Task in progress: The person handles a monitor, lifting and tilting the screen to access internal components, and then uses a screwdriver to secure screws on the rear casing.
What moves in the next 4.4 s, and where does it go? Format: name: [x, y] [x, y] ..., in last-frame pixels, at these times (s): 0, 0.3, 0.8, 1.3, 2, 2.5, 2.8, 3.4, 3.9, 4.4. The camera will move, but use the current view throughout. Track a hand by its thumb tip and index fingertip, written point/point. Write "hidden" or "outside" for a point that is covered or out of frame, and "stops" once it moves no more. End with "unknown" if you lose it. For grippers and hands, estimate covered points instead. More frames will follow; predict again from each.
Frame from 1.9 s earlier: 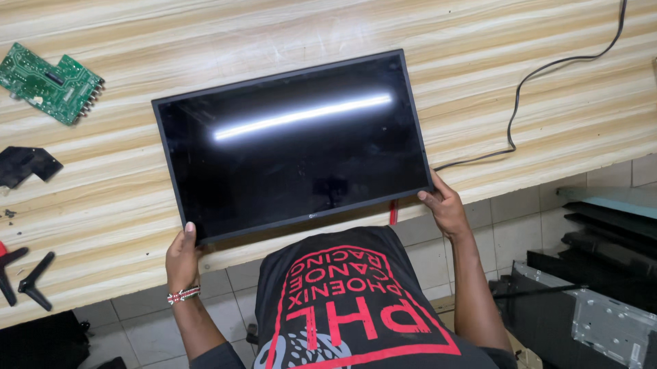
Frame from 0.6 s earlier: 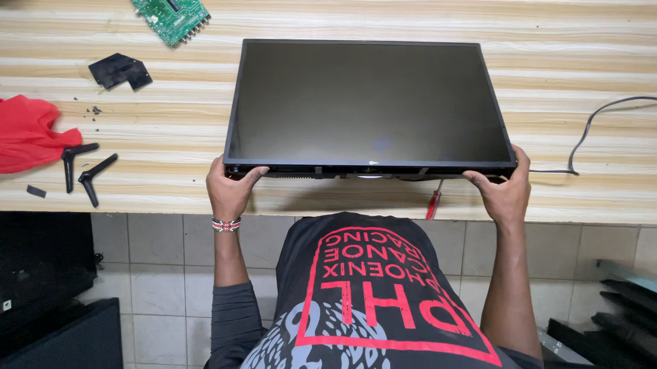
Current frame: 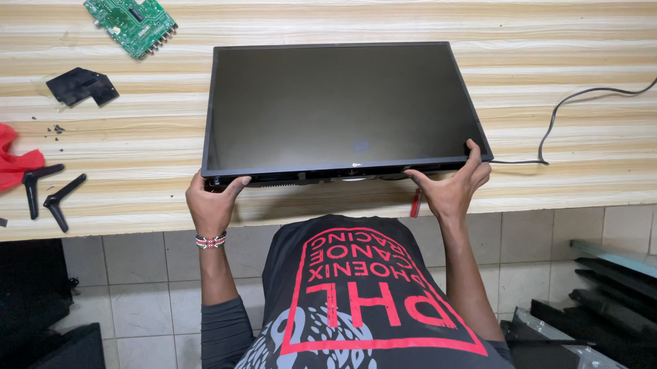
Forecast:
left hand: [250, 177]/[225, 172] [251, 181]/[226, 173] [260, 189]/[236, 172] [261, 192]/[237, 172] [262, 192]/[238, 172] [268, 200]/[236, 193] [291, 198]/[277, 185] [297, 188]/[287, 190] stops
right hand: [408, 172]/[467, 141] [406, 174]/[466, 145] [393, 181]/[452, 154] [391, 190]/[405, 181] [395, 181]/[398, 184] stops

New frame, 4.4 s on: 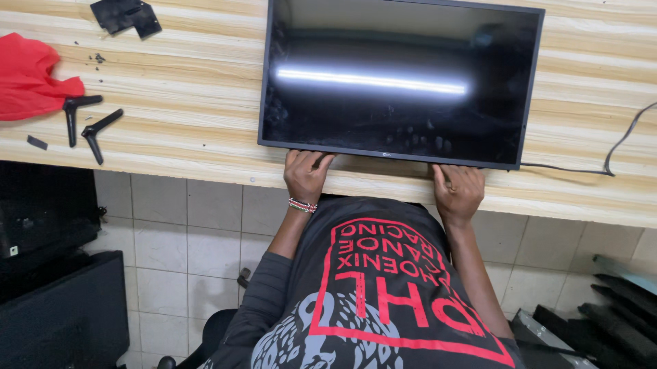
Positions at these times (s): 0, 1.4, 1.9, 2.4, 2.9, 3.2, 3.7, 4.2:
black flat-screen monitor: [398, 80] [397, 76] [402, 74] [402, 70] [400, 70] [400, 72] [398, 73] [385, 81]
left hand: [336, 155]/[324, 156] [288, 143]/[276, 126] [293, 131]/[276, 118] [293, 124]/[280, 115] [307, 132]/[302, 128] [320, 135]/[312, 134] [320, 139]/[313, 141] [311, 135]/[313, 135]
right hand: [437, 165]/[440, 168] [494, 152]/[517, 150] [505, 145]/[529, 144] [492, 135]/[518, 130] [471, 145]/[491, 141] [457, 150]/[475, 146] [467, 145]/[473, 142] [471, 155]/[470, 152]

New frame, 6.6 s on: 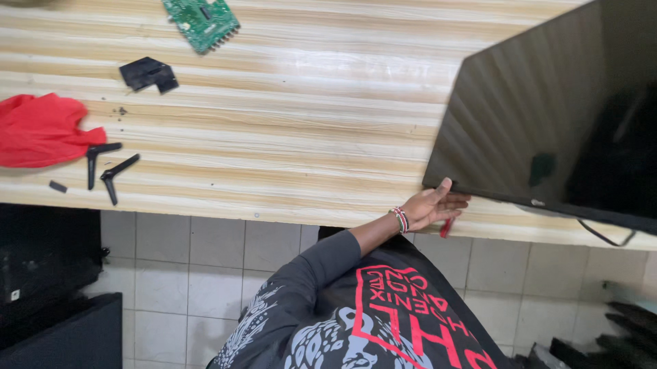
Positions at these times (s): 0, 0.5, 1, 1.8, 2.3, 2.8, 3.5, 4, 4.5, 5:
black flat-screen monitor: [560, 123] [568, 115] [580, 103] [505, 80] [370, 91] [353, 84] [366, 98] [364, 101] [362, 104] [358, 104]
left hand: [449, 181]/[464, 194] [387, 138]/[389, 131] [349, 113]/[335, 74] [506, 191]/[501, 110] [265, 173]/[269, 133] [234, 147]/[233, 132] [227, 138]/[229, 116] [237, 146]/[239, 138] [253, 157]/[243, 154] [255, 159]/[243, 152]

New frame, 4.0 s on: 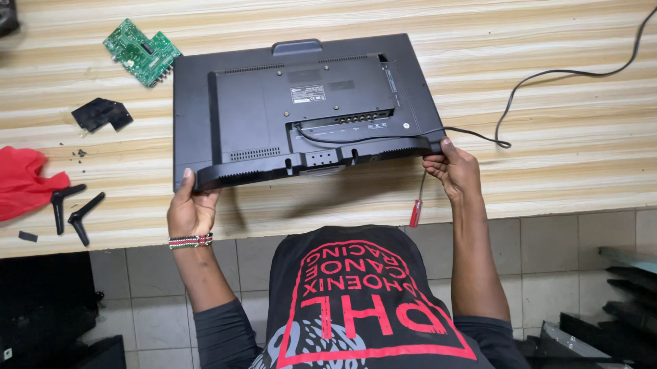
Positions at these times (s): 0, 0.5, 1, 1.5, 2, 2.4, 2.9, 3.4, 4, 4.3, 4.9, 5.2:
left hand: [191, 173]/[193, 165] [216, 180]/[207, 179] [220, 183]/[208, 177] [220, 179]/[212, 176] [220, 186]/[209, 181] [223, 187]/[211, 181] [222, 183]/[211, 176] [219, 186]/[203, 182] [186, 219]/[169, 216] [177, 208]/[175, 207] [160, 184]/[167, 185] [185, 185]/[188, 178]
right hand: [444, 139]/[437, 150] [431, 151]/[424, 162] [425, 160]/[420, 165] [422, 162]/[426, 165] [418, 162]/[427, 163] [426, 166]/[428, 167] [425, 166]/[427, 166] [420, 161]/[422, 161] [344, 208]/[344, 213] [316, 220]/[318, 226] [408, 186]/[430, 204] [454, 228]/[435, 223]

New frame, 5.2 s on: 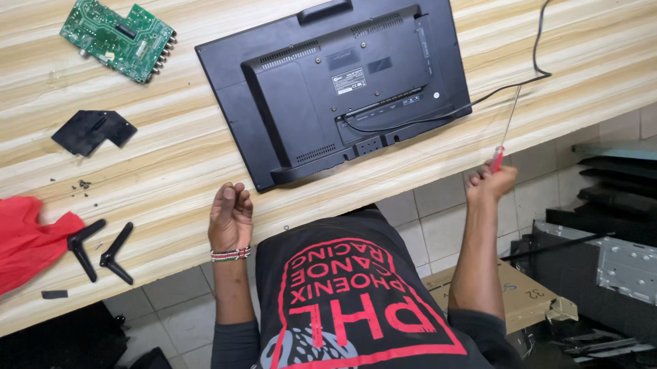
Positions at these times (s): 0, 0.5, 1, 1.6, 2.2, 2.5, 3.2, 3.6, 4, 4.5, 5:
red-handled screwdriver: [507, 131] [382, 180] [377, 186] [379, 177] [368, 179] [373, 175] [372, 161] [370, 159] [369, 156] [381, 161] [383, 150]
tiny black screw: hidden hidden [313, 138] [335, 120] [350, 114] [350, 113] [346, 110] [339, 97] [339, 92] [343, 100] [342, 97]
left hand: [230, 193]/[231, 184] [311, 141]/[317, 133] [306, 142]/[316, 133] [334, 117]/[335, 115] [355, 123]/[351, 116] [356, 122]/[352, 117] [354, 118]/[353, 119] [357, 117]/[368, 125] [355, 121]/[364, 123] [354, 119]/[361, 121] [355, 110]/[361, 118]
right hand: [513, 166]/[491, 166] [417, 225]/[414, 206] [421, 225]/[418, 205] [403, 210]/[399, 194] [372, 210]/[375, 198] [378, 207]/[380, 196] [376, 185]/[377, 178] [374, 169]/[366, 183] [367, 165]/[368, 166] [395, 167]/[400, 180] [385, 150]/[398, 170]

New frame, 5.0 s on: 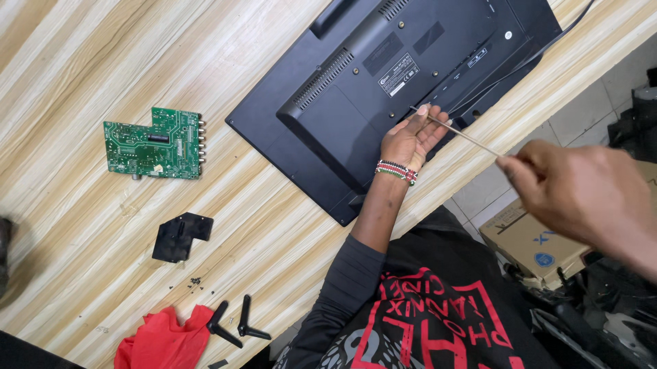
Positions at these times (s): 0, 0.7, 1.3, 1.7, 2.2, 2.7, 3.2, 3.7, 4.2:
red-handled screwdriver: [485, 148] [503, 146] [497, 113] [496, 111] [582, 87] outside outside outside outside
left hand: [426, 108]/[432, 109] [420, 101]/[424, 110] [437, 101]/[450, 90] [443, 105]/[453, 99] [431, 107]/[443, 104] [438, 113]/[453, 100] [471, 60]/[470, 14] [482, 40]/[487, 13] [466, 44]/[474, 11]
right hand: [502, 161]/[522, 173] [521, 159]/[575, 174] [544, 110]/[517, 104] [505, 86]/[559, 104] [484, 118]/[537, 116] [502, 110]/[552, 108] outside [613, 59]/[602, 48] [580, 26]/[599, 14]

